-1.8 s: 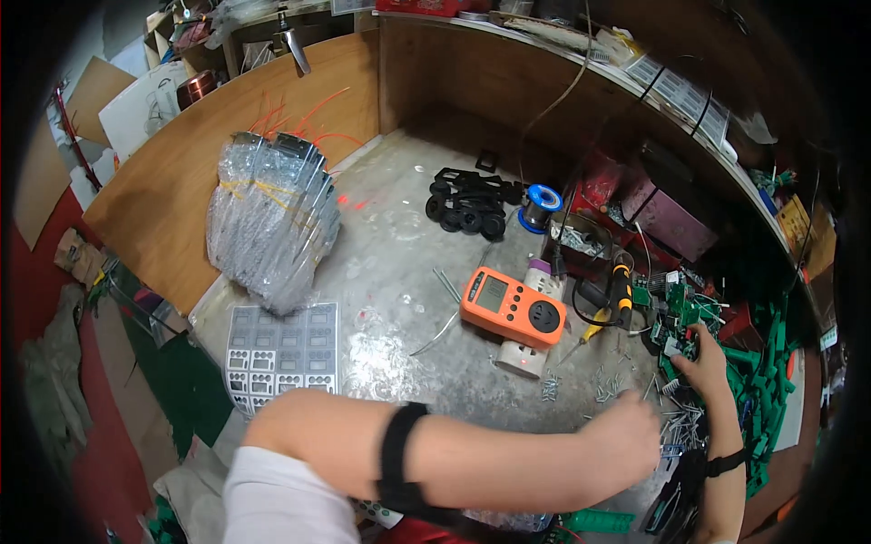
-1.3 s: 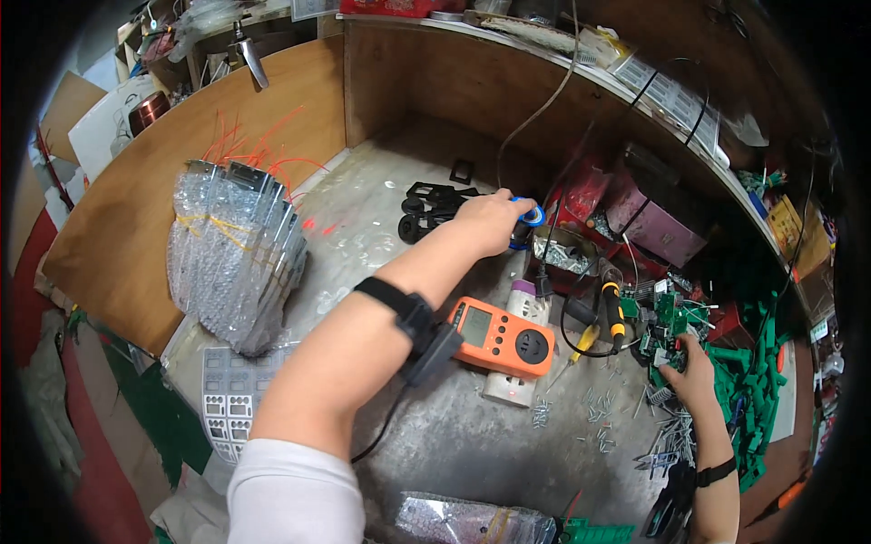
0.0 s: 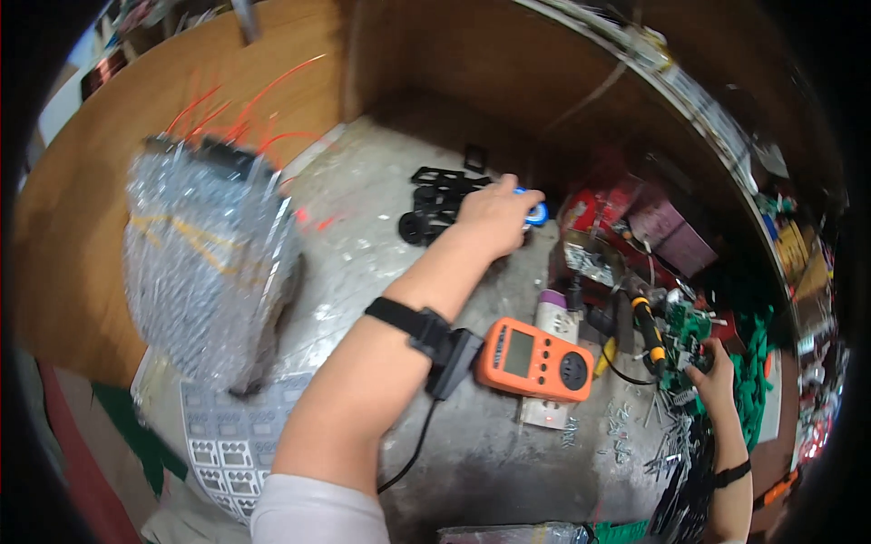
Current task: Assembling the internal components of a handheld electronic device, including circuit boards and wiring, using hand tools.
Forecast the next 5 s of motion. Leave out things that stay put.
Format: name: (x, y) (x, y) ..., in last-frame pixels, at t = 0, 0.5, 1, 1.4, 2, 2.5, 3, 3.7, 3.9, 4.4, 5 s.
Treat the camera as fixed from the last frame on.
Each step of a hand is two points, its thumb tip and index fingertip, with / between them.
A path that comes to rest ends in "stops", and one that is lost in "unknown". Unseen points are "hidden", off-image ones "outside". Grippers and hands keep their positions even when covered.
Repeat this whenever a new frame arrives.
display circuit board with gray heatsink: (695, 358) (706, 353) (716, 348) (736, 342) (747, 346) (774, 367) (779, 371) (770, 374) (772, 375) (770, 370) (702, 316)
circuit board with white square piece: hidden (686, 396) (686, 396) (686, 396) (675, 403) (657, 418) (651, 430) stops
green circuit boards with white wires: hidden (664, 334) (664, 334) (664, 334) (664, 334) (664, 334) (664, 334) (649, 315) (643, 319) (648, 363) (660, 371)
left hand: (520, 230)/(538, 198) (495, 223)/(522, 192) (537, 200)/(567, 191) (650, 397)/(671, 390) (657, 397)/(676, 380) (641, 412)/(656, 405) (653, 358)/(688, 332) (640, 338)/(646, 328) (631, 342)/(636, 333) (619, 397)/(640, 384) (627, 399)/(660, 378)
right hand: (691, 372)/(704, 347) (700, 364)/(715, 340) (712, 361)/(727, 337) (728, 353)/(743, 331) (742, 350)/(758, 332) (766, 374)/(782, 353) (772, 376)/(787, 358) (762, 383)/(778, 362) (764, 384)/(779, 363) (762, 384)/(776, 359) (695, 331)/(705, 305)

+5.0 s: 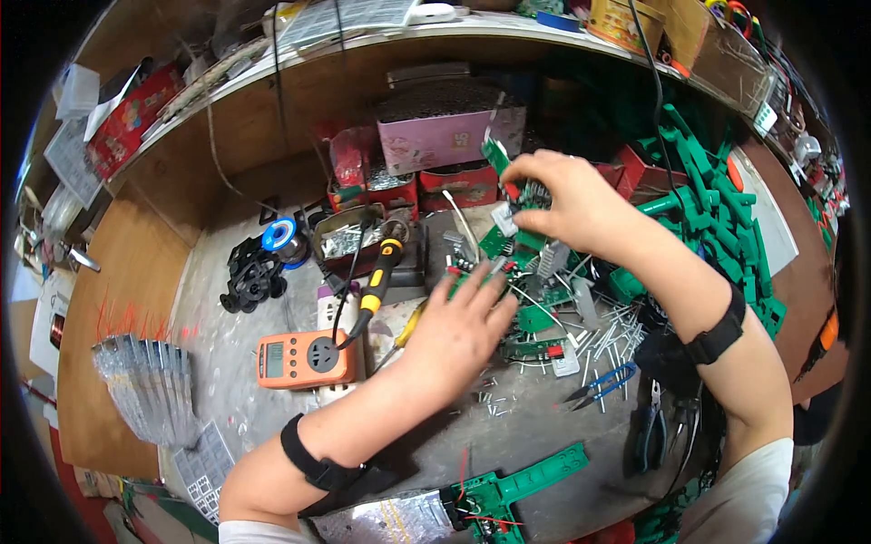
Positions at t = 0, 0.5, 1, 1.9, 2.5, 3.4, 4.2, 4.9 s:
display circuit board with gray heatsink: (519, 194) (519, 220) hidden hidden hidden hidden hidden hidden
green circuit boards with white wires: (517, 286) (480, 279) (480, 279) (480, 279) (480, 279) hidden hidden hidden
green display circuit board with white lead: hidden hidden hidden hidden hidden hidden (147, 447) (102, 503)
left hand: (485, 338)/(511, 296) (278, 291)/(283, 283) (344, 265)/(336, 265) (284, 292)/(281, 278) (314, 283)/(311, 277) (60, 410)/(55, 398) (161, 446)/(152, 438) (117, 510)/(95, 507)
right hand: (520, 217)/(512, 180) (525, 234)/(521, 210) (559, 241)/(568, 229) (547, 273)/(551, 257) (537, 288)/(527, 276) (451, 200)/(438, 179) (279, 260)/(269, 245) (688, 366)/(689, 343)

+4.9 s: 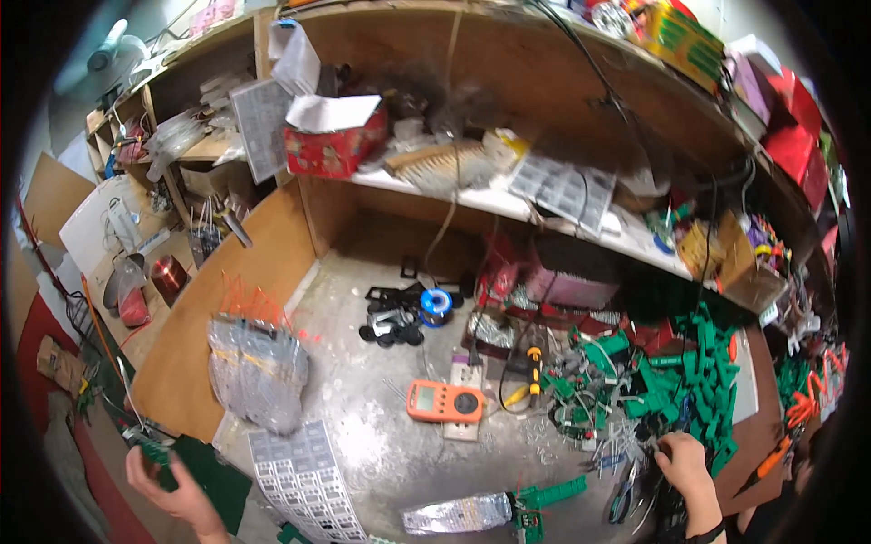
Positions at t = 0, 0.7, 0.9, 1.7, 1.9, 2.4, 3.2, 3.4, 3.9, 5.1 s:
green display circuit board with white lead: (152, 446) outside (493, 535) (488, 533) (489, 528) (501, 520) (512, 509) (510, 509) (511, 511) (527, 515)
left hand: (168, 457)/(140, 448) outside outside/(466, 530) (493, 528)/(494, 500) (496, 521)/(496, 495) (503, 524)/(498, 488) (514, 523)/(508, 491) (509, 522)/(504, 491) (507, 521)/(504, 496) (522, 535)/(530, 515)
right hand: (657, 458)/(661, 446) outside outside/(495, 539) (513, 543)/(517, 531) outside/(507, 529) (519, 528)/(519, 519) (519, 528)/(516, 513) (516, 529)/(516, 515) (515, 531)/(517, 519) (518, 529)/(520, 512)

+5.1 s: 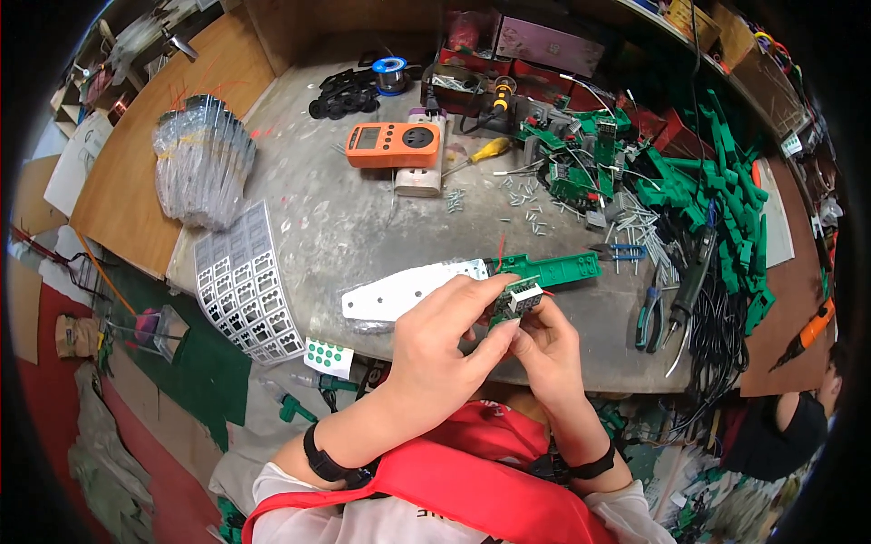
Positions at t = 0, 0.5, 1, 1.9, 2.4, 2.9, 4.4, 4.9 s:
green display circuit board with white lead: (514, 299) (520, 305) (513, 287) (601, 343) (569, 336) (575, 337) (576, 328) (576, 327)
dark electric screwdriver: (694, 272) (694, 272) (694, 272) (698, 265) (741, 299) (724, 312) (703, 299) (701, 292)
left hand: (505, 326)/(510, 277) (512, 333)/(513, 282) (503, 327)/(495, 271) (576, 353)/(596, 341) (538, 366)/(559, 349) (539, 373)/(557, 352) (558, 372)/(586, 348) (560, 372)/(586, 349)
right hand: (504, 328)/(506, 302) (507, 328)/(510, 305) (513, 333)/(511, 311) (669, 292)/(707, 274) (753, 286)/(746, 244) (716, 321)/(727, 290) (749, 307)/(694, 260) (743, 297)/(686, 260)

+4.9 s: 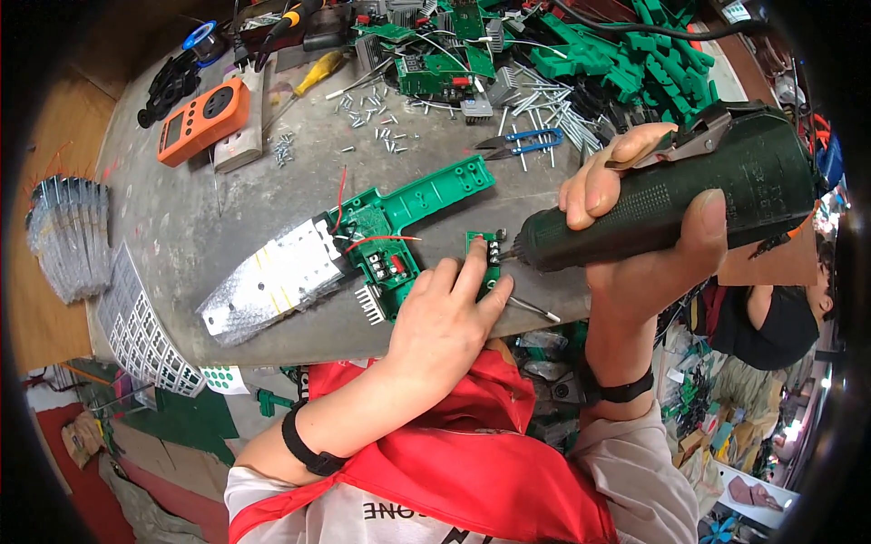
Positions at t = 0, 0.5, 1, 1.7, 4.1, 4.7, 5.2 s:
green display circuit board with white lead: (485, 256) (484, 255) (485, 256) (236, 281) hidden hidden hidden
dark electric screwdriver: (660, 201) (669, 205) (682, 214) (738, 230) (456, 163) (497, 194) (530, 210)
green device housing with wrapped metal plate: (338, 245) (338, 245) (338, 245) (338, 245) (338, 245) (338, 245) (361, 235)
left hand: (480, 315)/(506, 280) (482, 312)/(506, 278) (482, 313)/(507, 279) (259, 346)/(272, 306) (62, 396)/(49, 383) (311, 329)/(292, 287) (370, 285)/(357, 266)
right hand: (737, 205)/(622, 144) (735, 198)/(616, 128) (768, 214)/(643, 119) unknown

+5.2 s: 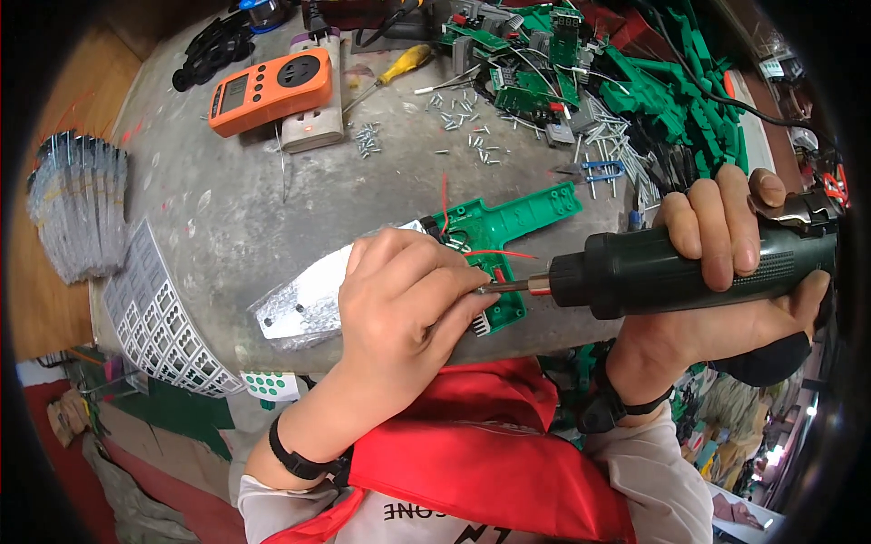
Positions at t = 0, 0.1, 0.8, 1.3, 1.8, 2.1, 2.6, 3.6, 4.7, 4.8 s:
dark electric screwdriver: (687, 265) (683, 265) (654, 257) (641, 235) (608, 231) (610, 260) (619, 269) (610, 241) (675, 184) (672, 184)
green device housing with wrapped metal plate: (456, 245) (454, 245) (430, 257) (436, 258) (439, 257) (446, 255) (448, 256) (453, 255) (446, 236) (445, 232)
left hand: (473, 297)/(472, 278) (476, 295)/(471, 279) (431, 312)/(396, 214) (429, 309)/(398, 205) (430, 304)/(397, 201) (436, 302)/(398, 197) (441, 301)/(402, 194) (441, 300)/(404, 195) (453, 271)/(471, 251) (449, 273)/(466, 253)
right hand: (816, 289)/(768, 185) (816, 292)/(767, 184) (778, 309)/(678, 168) (787, 262)/(631, 119) (787, 291)/(597, 110) (773, 369)/(626, 144) (769, 379)/(650, 162) (788, 355)/(618, 103) (678, 220)/(692, 191) (666, 221)/(679, 190)

